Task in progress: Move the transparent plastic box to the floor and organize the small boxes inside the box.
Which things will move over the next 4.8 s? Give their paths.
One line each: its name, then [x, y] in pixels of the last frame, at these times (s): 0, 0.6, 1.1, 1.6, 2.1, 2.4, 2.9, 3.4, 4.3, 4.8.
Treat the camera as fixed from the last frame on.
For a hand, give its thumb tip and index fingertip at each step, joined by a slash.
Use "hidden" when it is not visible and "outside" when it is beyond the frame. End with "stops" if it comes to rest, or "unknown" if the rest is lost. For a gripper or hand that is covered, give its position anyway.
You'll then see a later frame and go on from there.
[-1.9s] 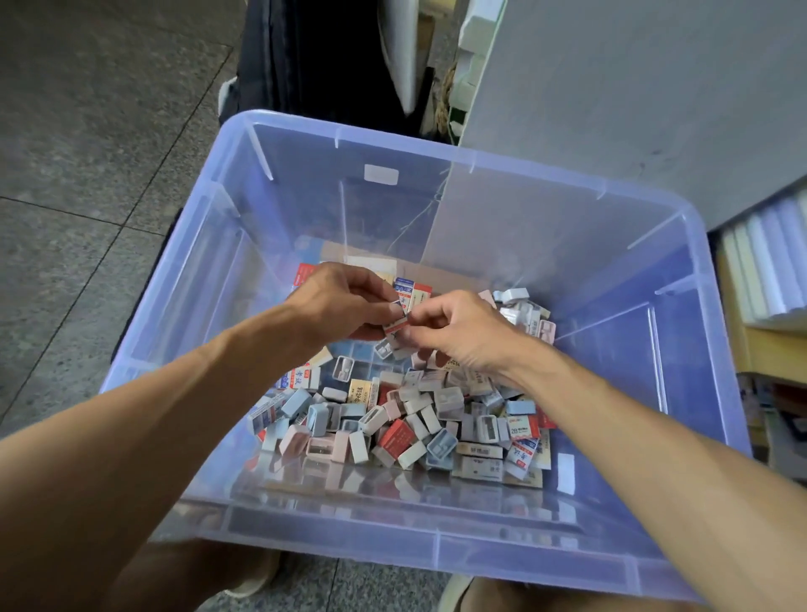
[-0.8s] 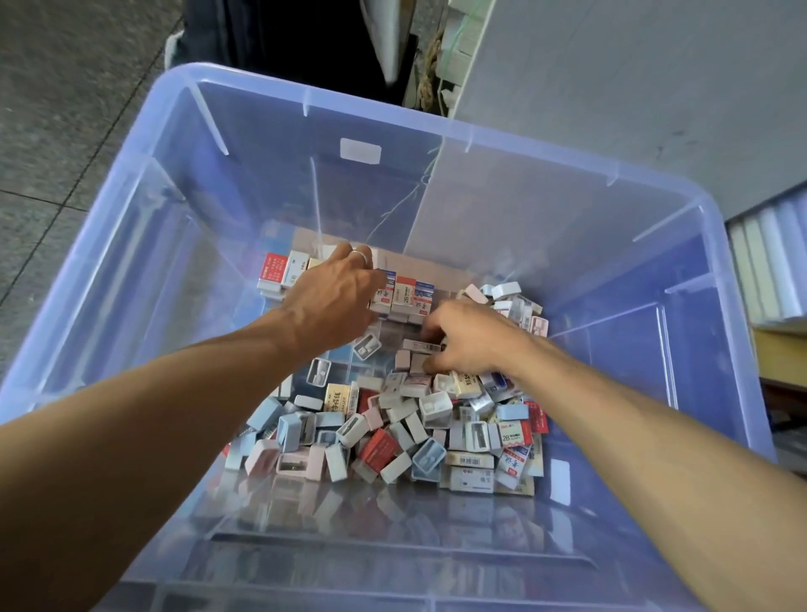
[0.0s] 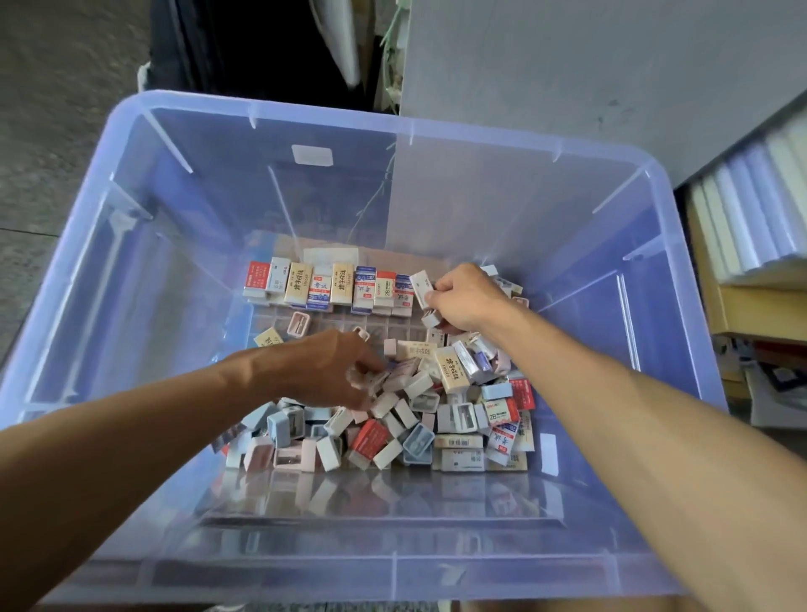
white eraser: [422, 289] [407, 283] stops
beige eraser: [415, 350] [415, 350] [408, 367] [405, 351] [390, 319] [313, 276] [263, 271] [254, 274] stops
blue and white eraser: hidden hidden [373, 391] [382, 379] [342, 364] [292, 369] [289, 382] [292, 372] [307, 289] [316, 286]
beige eraser: hidden hidden hidden hidden [296, 403] [256, 443] [251, 455] [255, 444] [256, 381] [257, 368]
blue and white eraser: hidden hidden hidden hidden hidden hidden hidden hidden [279, 439] [290, 421]
left hand: [372, 394]/[385, 379] [369, 380]/[365, 381] [341, 377]/[363, 372] [376, 406]/[364, 392] [345, 388]/[331, 375] [302, 402]/[285, 398] [300, 411]/[280, 406] [304, 398]/[282, 397] [278, 421]/[283, 382] [275, 414]/[281, 374]
right hand: [430, 297]/[431, 316] [442, 325]/[428, 329] [399, 377]/[413, 376] [406, 356]/[398, 349] [384, 317]/[389, 319] [315, 286]/[319, 286] [266, 291]/[287, 301] [246, 304]/[277, 342] [301, 278]/[301, 285] [313, 274]/[316, 274]

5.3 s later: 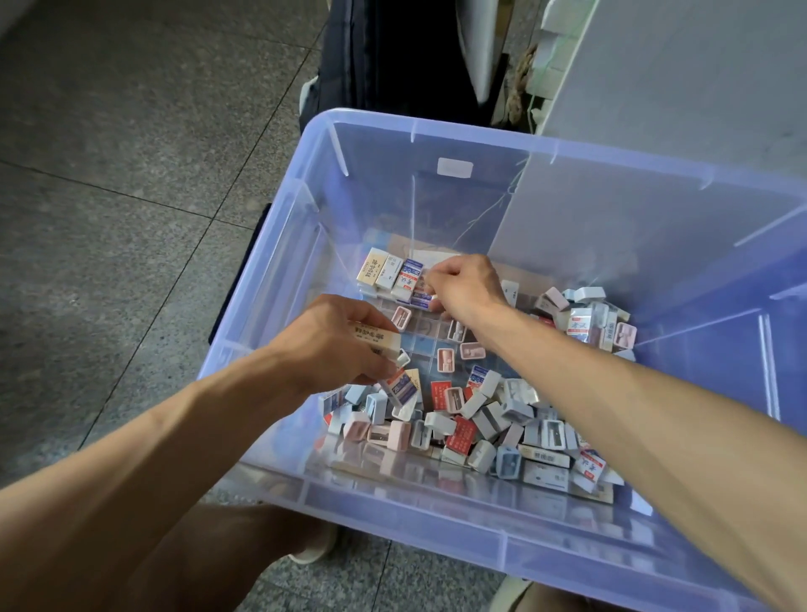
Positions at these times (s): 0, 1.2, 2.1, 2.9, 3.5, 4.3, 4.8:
beige eraser: [376, 337] [428, 287] stops
blue and white eraser: [401, 386] [487, 295] [451, 289] [442, 292] stops
left hand: [391, 379]/[393, 341] [427, 286]/[422, 272] [413, 297]/[428, 274] [417, 297]/[420, 271] [408, 426]/[439, 373] [395, 437]/[423, 391] [471, 448]/[472, 409]
right hand: [431, 275]/[422, 284] [490, 304]/[494, 302] [458, 308]/[457, 273] [451, 303]/[444, 283] [494, 414]/[483, 380] [473, 396]/[475, 373] [496, 413]/[480, 381]

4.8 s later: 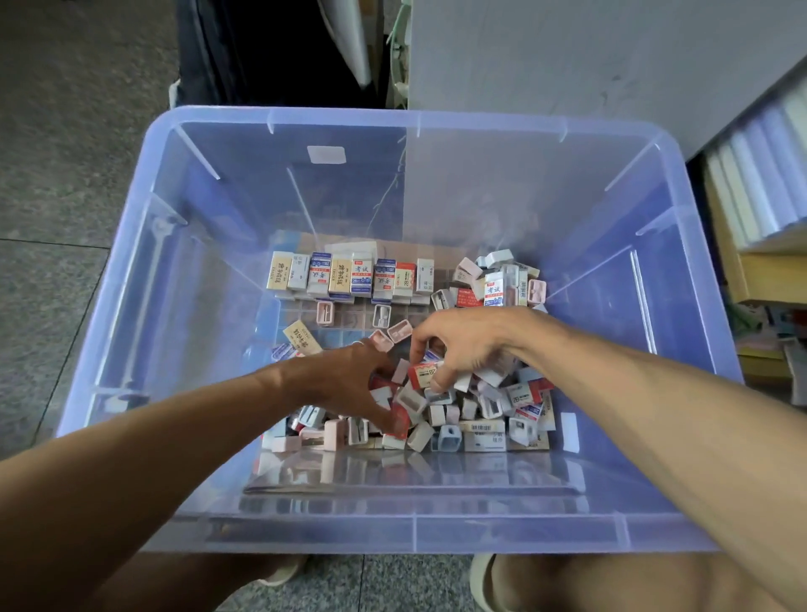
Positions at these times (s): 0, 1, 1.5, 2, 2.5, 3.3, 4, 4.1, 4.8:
blue and white eraser: [430, 363] [419, 291] [392, 287] [373, 297] [373, 297] [391, 276] [382, 276] [380, 276] [398, 271]
cream eraser with red end: [422, 376] [442, 275] [409, 266] [410, 273] [422, 273] hidden hidden hidden [424, 275]
red eraser: [400, 420] [394, 368] [375, 350] [351, 320] [357, 320] stops
beige eraser: hidden hidden [302, 396] [284, 387] [290, 386] stops
left hand: [408, 428]/[407, 391] [405, 381]/[383, 389] [387, 358]/[367, 377] [368, 330]/[351, 348] [375, 334]/[358, 346] [375, 329]/[364, 342] stops
right hand: [429, 388]/[411, 361] [429, 296]/[438, 265] [401, 281]/[409, 259] [405, 273]/[415, 278] [423, 265]/[430, 276] [395, 306]/[407, 265] [391, 299]/[397, 269] [388, 298]/[394, 267] [415, 302]/[428, 267]

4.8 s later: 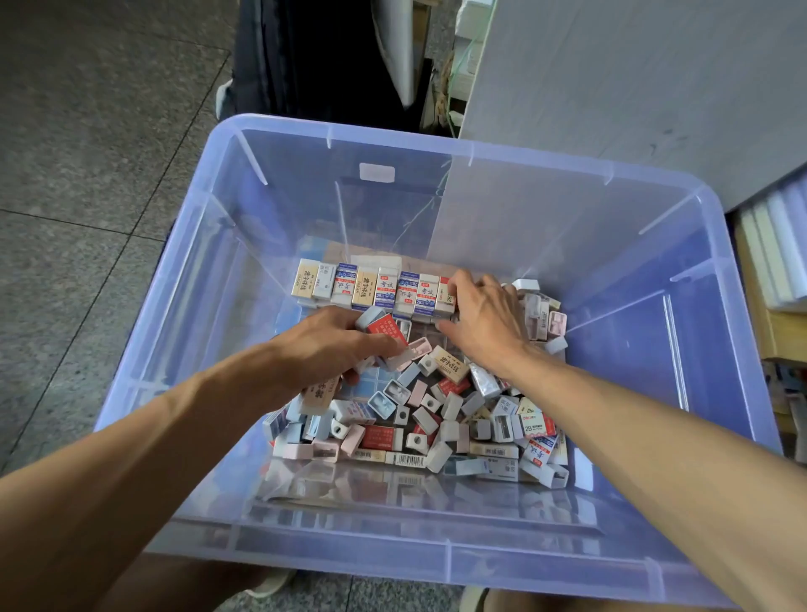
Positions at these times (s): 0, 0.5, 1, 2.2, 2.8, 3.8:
red eraser: [385, 331] [391, 325] [397, 345] [418, 316] [411, 314] [317, 272]
beige eraser: [320, 395] [330, 392] [328, 399] [305, 407] [294, 428] [330, 380]
left hand: [404, 343]/[390, 355] [413, 342]/[396, 352] [408, 373]/[404, 363] [355, 376]/[370, 380] [303, 419]/[341, 402] [319, 379]/[333, 357]
right hand: [437, 322]/[453, 288] [437, 303]/[439, 298] [408, 338]/[395, 333] [423, 321]/[416, 304] [417, 317]/[414, 303] [316, 276]/[338, 283]

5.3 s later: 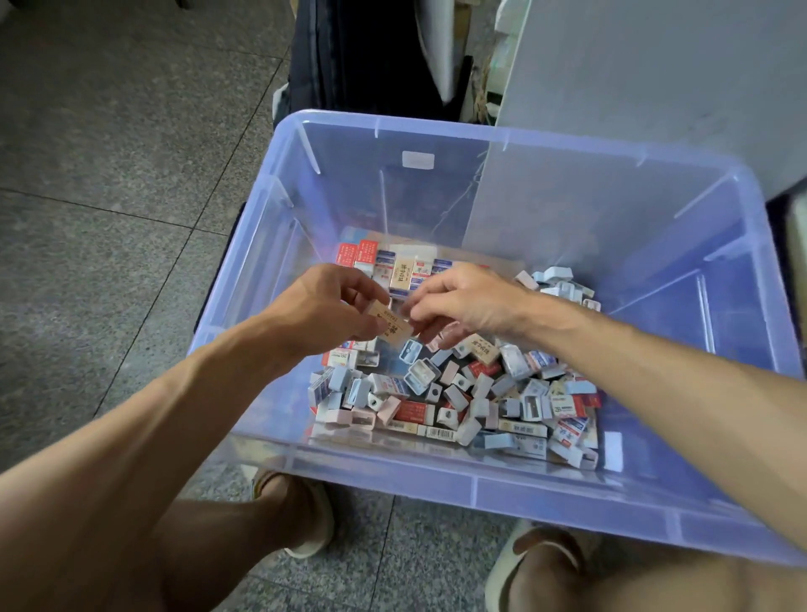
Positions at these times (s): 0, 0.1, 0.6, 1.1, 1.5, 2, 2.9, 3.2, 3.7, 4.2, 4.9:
beige eraser: [388, 324] [400, 319] [477, 307] [491, 293] [496, 296] [499, 294] [498, 293] [499, 291] [501, 290] [495, 283] [393, 270]
beige eraser with barcode: [438, 433] [438, 433] [438, 433] [438, 433] [438, 433] [438, 433] [438, 433] [438, 433] [460, 444] [464, 411] [394, 335]
blue and white eraser: hidden hidden hidden [420, 408] [429, 411] [430, 417] [420, 416] [439, 417] [449, 423] [441, 387] [362, 331]
left hand: [378, 332]/[386, 312] [385, 326]/[396, 305] [410, 385]/[401, 369] [416, 421]/[432, 400] [434, 428]/[439, 413] [435, 427]/[441, 397] [422, 432]/[441, 410] [448, 440]/[447, 424] [466, 443]/[453, 433] [458, 410]/[457, 403] [384, 344]/[371, 351]
right hand: [409, 316]/[403, 321] [413, 338]/[413, 327] [478, 305]/[481, 303] [493, 289]/[497, 286] [496, 290]/[503, 288] [500, 290]/[504, 286] [501, 284]/[506, 281] [500, 285]/[508, 281] [502, 283]/[510, 280] [500, 278]/[498, 275] [393, 264]/[396, 266]

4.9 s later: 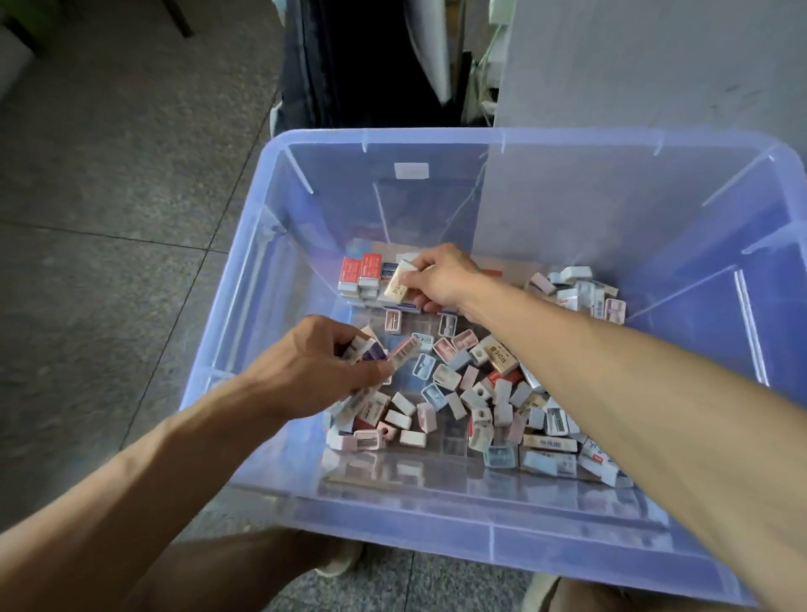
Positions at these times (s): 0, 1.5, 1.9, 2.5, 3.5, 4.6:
beige eraser with barcode: [402, 352] [368, 372] [366, 368] [374, 349] [429, 276] [434, 278]
blue and white eraser: [368, 351] [369, 323] [369, 318] [360, 296] [390, 306] [500, 300]
left hand: [391, 363]/[378, 372] [393, 332]/[378, 347] [394, 324]/[384, 338] [384, 299]/[381, 316] [396, 327]/[395, 323] [474, 361]/[469, 332]
right hand: [400, 275]/[404, 277] [414, 280]/[419, 272] [413, 290]/[423, 269] [396, 315]/[397, 326] [426, 280]/[439, 280] [488, 293]/[493, 300]

